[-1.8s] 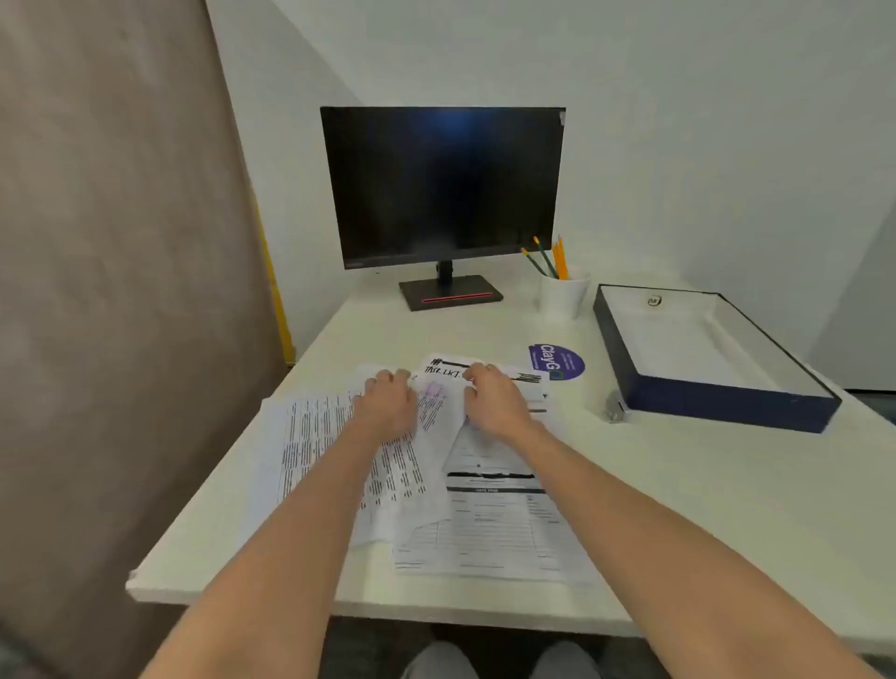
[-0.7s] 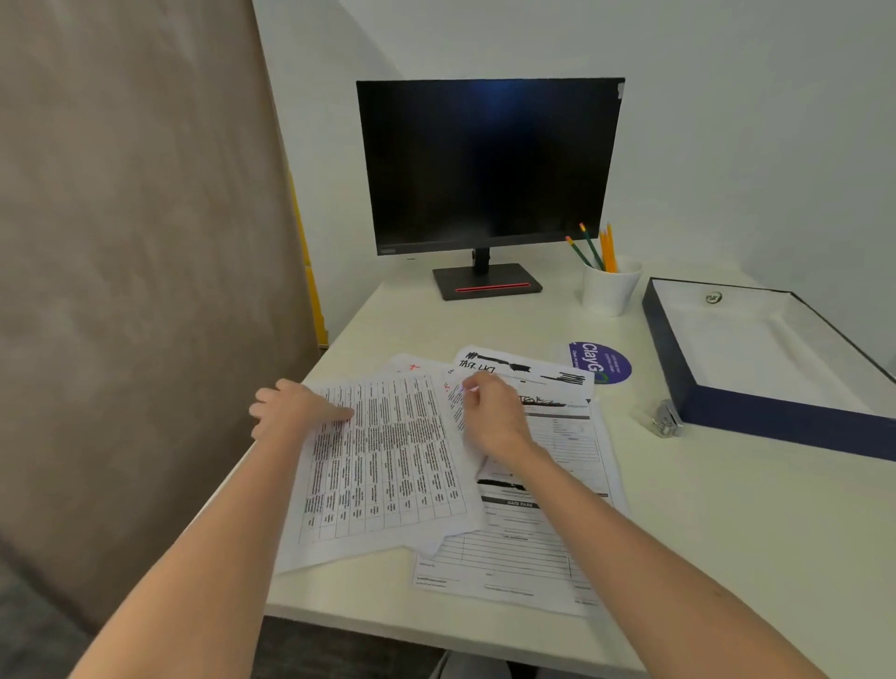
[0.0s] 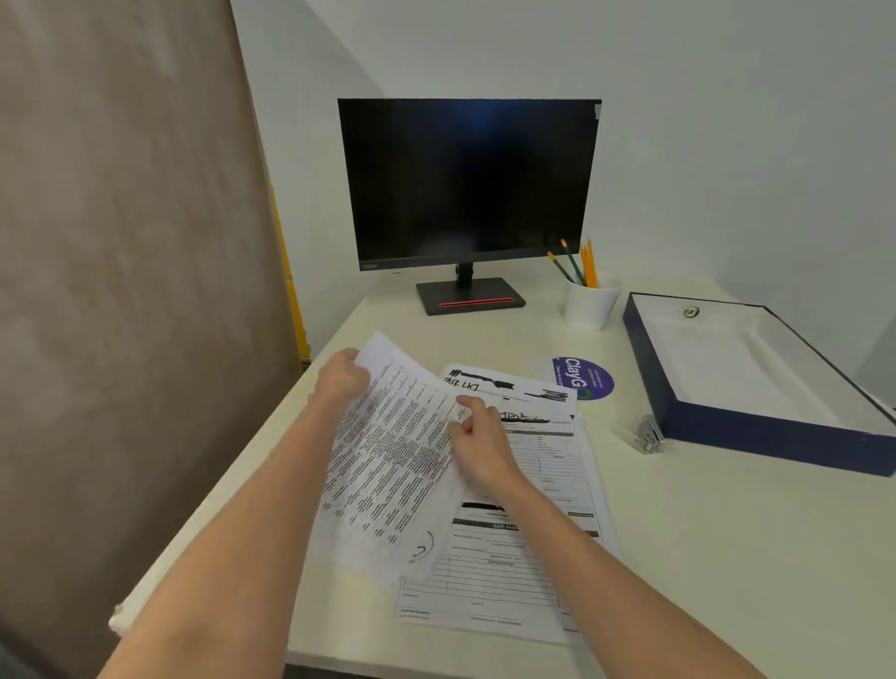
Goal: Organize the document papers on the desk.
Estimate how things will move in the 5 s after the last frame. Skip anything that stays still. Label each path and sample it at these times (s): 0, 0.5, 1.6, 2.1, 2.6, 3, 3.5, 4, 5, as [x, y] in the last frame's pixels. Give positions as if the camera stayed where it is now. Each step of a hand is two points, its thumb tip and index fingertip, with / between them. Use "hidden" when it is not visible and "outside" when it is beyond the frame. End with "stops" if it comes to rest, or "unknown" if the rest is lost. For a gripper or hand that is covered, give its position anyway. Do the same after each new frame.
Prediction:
stack of printed document papers: [396, 459] [400, 468] [505, 469] [512, 503] [501, 445] [485, 445] [478, 451] [475, 377] [485, 321]
left hand: [354, 373]/[356, 356] [371, 418]/[342, 404] [450, 433]/[423, 429] [473, 452]/[432, 428] [407, 420]/[408, 430] [429, 416]/[406, 416] [425, 408]/[410, 403] [415, 355]/[415, 339] [414, 255]/[416, 205]
right hand: [454, 419]/[458, 392] [457, 429]/[448, 408] [570, 420]/[570, 426] [555, 473]/[570, 452] [571, 414]/[569, 401] [539, 406]/[559, 401] [538, 412]/[545, 414] [542, 367]/[534, 355] [550, 239]/[552, 192]

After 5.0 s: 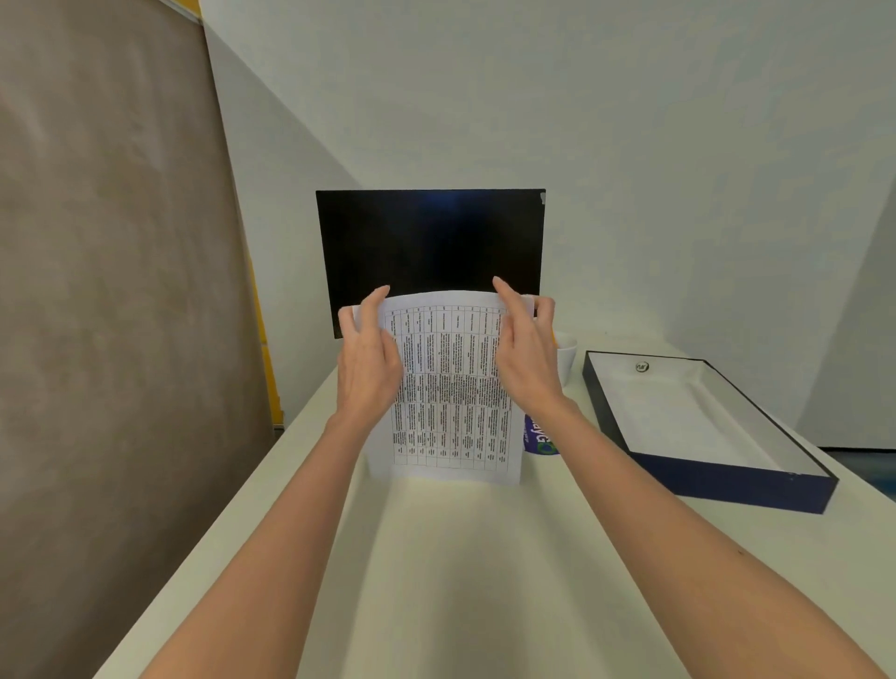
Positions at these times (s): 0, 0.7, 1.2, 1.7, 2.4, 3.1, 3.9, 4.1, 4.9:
stack of printed document papers: [448, 386] [462, 375] [479, 408] [473, 408] [470, 411] [465, 412] [478, 383] [476, 391] [485, 418]
left hand: [383, 330]/[384, 287] [428, 322]/[433, 323] [404, 353]/[384, 345] [396, 369]/[376, 318] [388, 369]/[381, 342] [504, 369]/[510, 335] [422, 340]/[415, 317] [423, 369]/[412, 349] [428, 386]/[422, 371]
right hand: [500, 314]/[500, 274] [487, 322]/[475, 281] [544, 387]/[541, 370] [545, 362]/[554, 309] [546, 372]/[562, 316] [543, 374]/[547, 348] [536, 354]/[528, 333] [528, 367]/[527, 342] [541, 377]/[538, 357]

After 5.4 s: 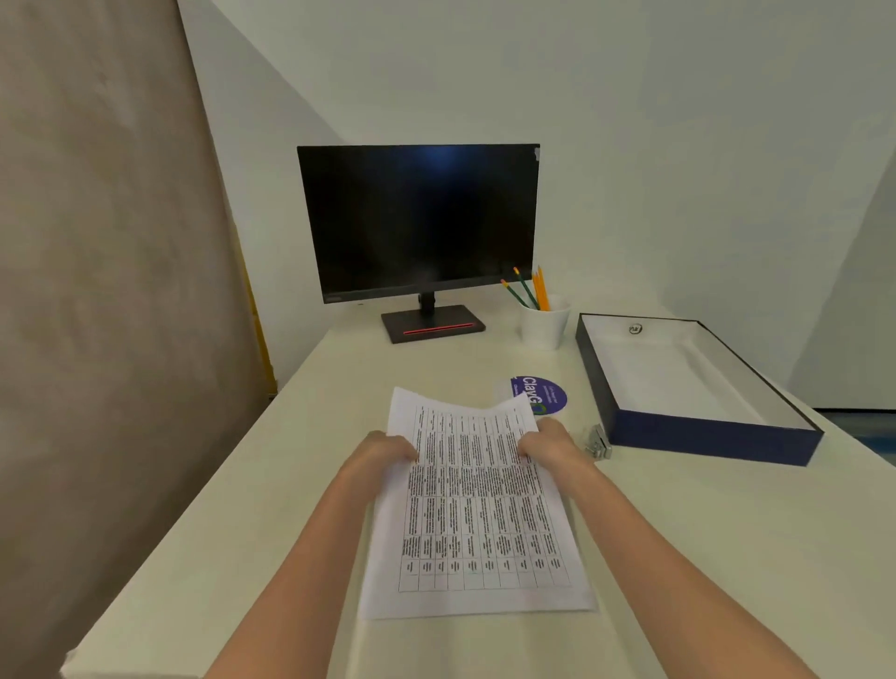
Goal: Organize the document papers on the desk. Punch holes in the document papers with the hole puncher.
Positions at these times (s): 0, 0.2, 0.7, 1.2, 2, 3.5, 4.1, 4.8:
small clear metal hole puncher: [598, 444] [598, 444] [598, 444] [531, 423] [434, 392] [418, 388] [413, 401] [414, 404]
left hand: [421, 457]/[398, 452] [420, 444]/[397, 442] [398, 416]/[400, 422] stops
right hand: [524, 449]/[515, 444] [525, 452]/[517, 442] [521, 452]/[519, 435] [579, 439]/[582, 424] [430, 390]/[438, 381] [421, 388]/[417, 377] [414, 400]/[405, 391] [411, 395]/[406, 394]

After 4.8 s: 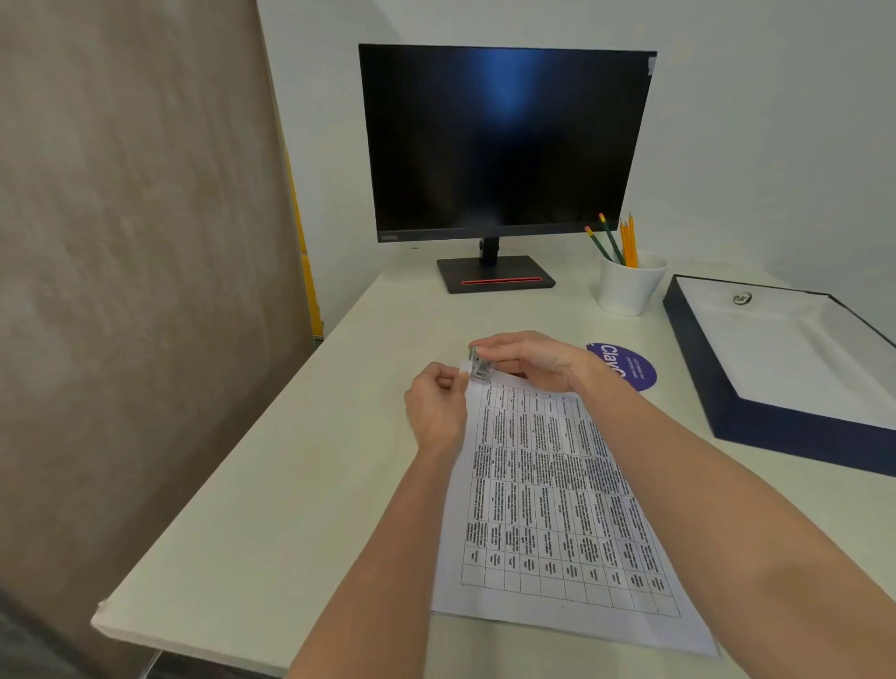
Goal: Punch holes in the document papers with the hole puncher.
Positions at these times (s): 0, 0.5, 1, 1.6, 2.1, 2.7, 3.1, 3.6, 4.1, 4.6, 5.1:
small clear metal hole puncher: [480, 364] [478, 365] [474, 368] [471, 371] [474, 369] [474, 364] [486, 366] [536, 378] stops
left hand: [461, 373]/[461, 380] [448, 375]/[458, 378] stops
right hand: [476, 353]/[468, 351] [474, 357]/[466, 353] [467, 357]/[462, 353] [463, 356]/[467, 354] [466, 358]/[460, 352] [462, 362]/[460, 352] [471, 356]/[478, 362] [522, 365]/[520, 369] [529, 365]/[526, 370] stops

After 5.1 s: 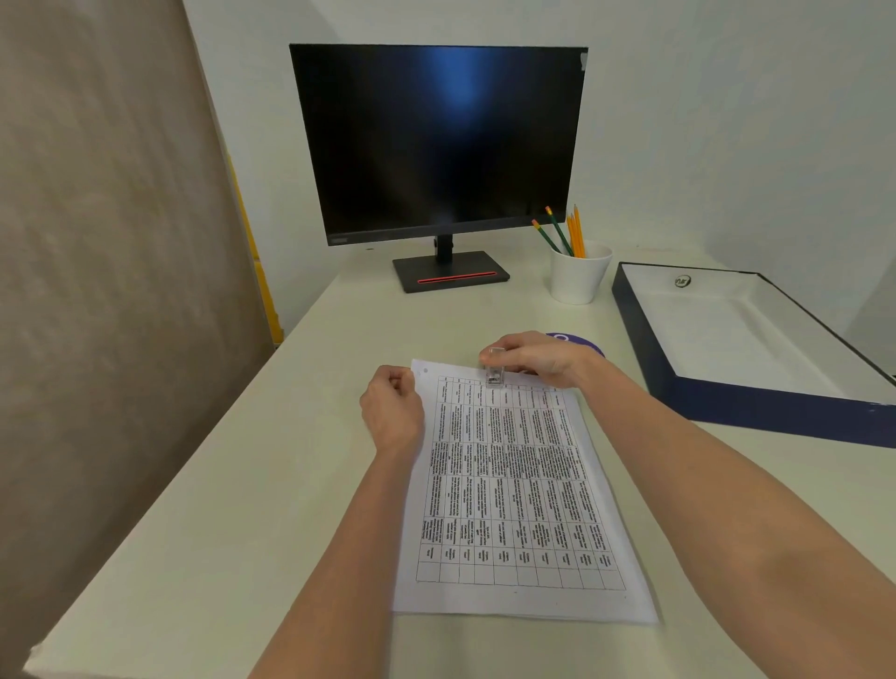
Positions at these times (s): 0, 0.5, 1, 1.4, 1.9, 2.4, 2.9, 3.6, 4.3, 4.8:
small clear metal hole puncher: [494, 368] [494, 378] [492, 371] [497, 372] [534, 369] [533, 371] [549, 371] [558, 371] stops
right hand: [480, 362]/[483, 360] [477, 362]/[483, 359] [479, 362]/[484, 363] [483, 362]/[485, 358] [511, 363]/[519, 375] [517, 367]/[514, 358] [524, 367]/[524, 375] [538, 360]/[538, 364] stops

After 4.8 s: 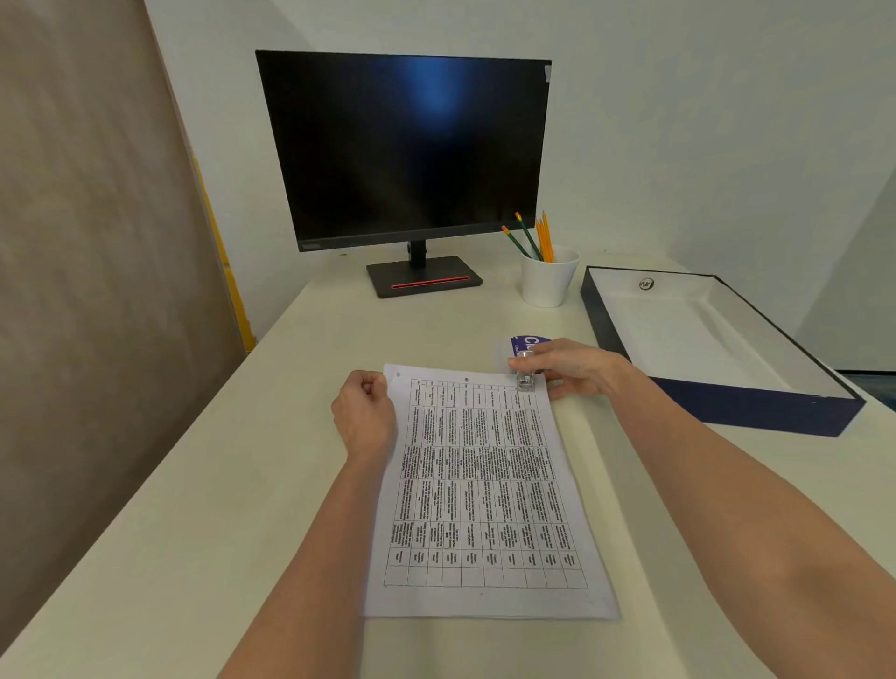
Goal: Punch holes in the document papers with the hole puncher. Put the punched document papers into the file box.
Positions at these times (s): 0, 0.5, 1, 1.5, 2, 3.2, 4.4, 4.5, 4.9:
stack of printed document papers: [476, 479] [476, 479] [476, 480] [476, 478] [476, 479] [473, 473] [474, 471] [473, 472] [477, 452]
small clear metal hole puncher: [525, 374] [527, 381] [525, 373] [529, 371] [536, 371] [606, 444] stops
left hand: [373, 379]/[383, 381] [374, 379]/[383, 382] [373, 380]/[384, 382] [373, 380]/[382, 383] [373, 380]/[382, 383] [371, 374]/[380, 377] [368, 374]/[376, 376] [369, 373]/[376, 375] [400, 399]/[403, 409]
right hand: [507, 368]/[511, 370] [508, 370]/[515, 369] [507, 362]/[514, 372] [512, 368]/[513, 367] [517, 365]/[522, 372] [581, 347]/[581, 365] [526, 371]/[518, 373] [528, 379]/[519, 378] [538, 373]/[530, 362]

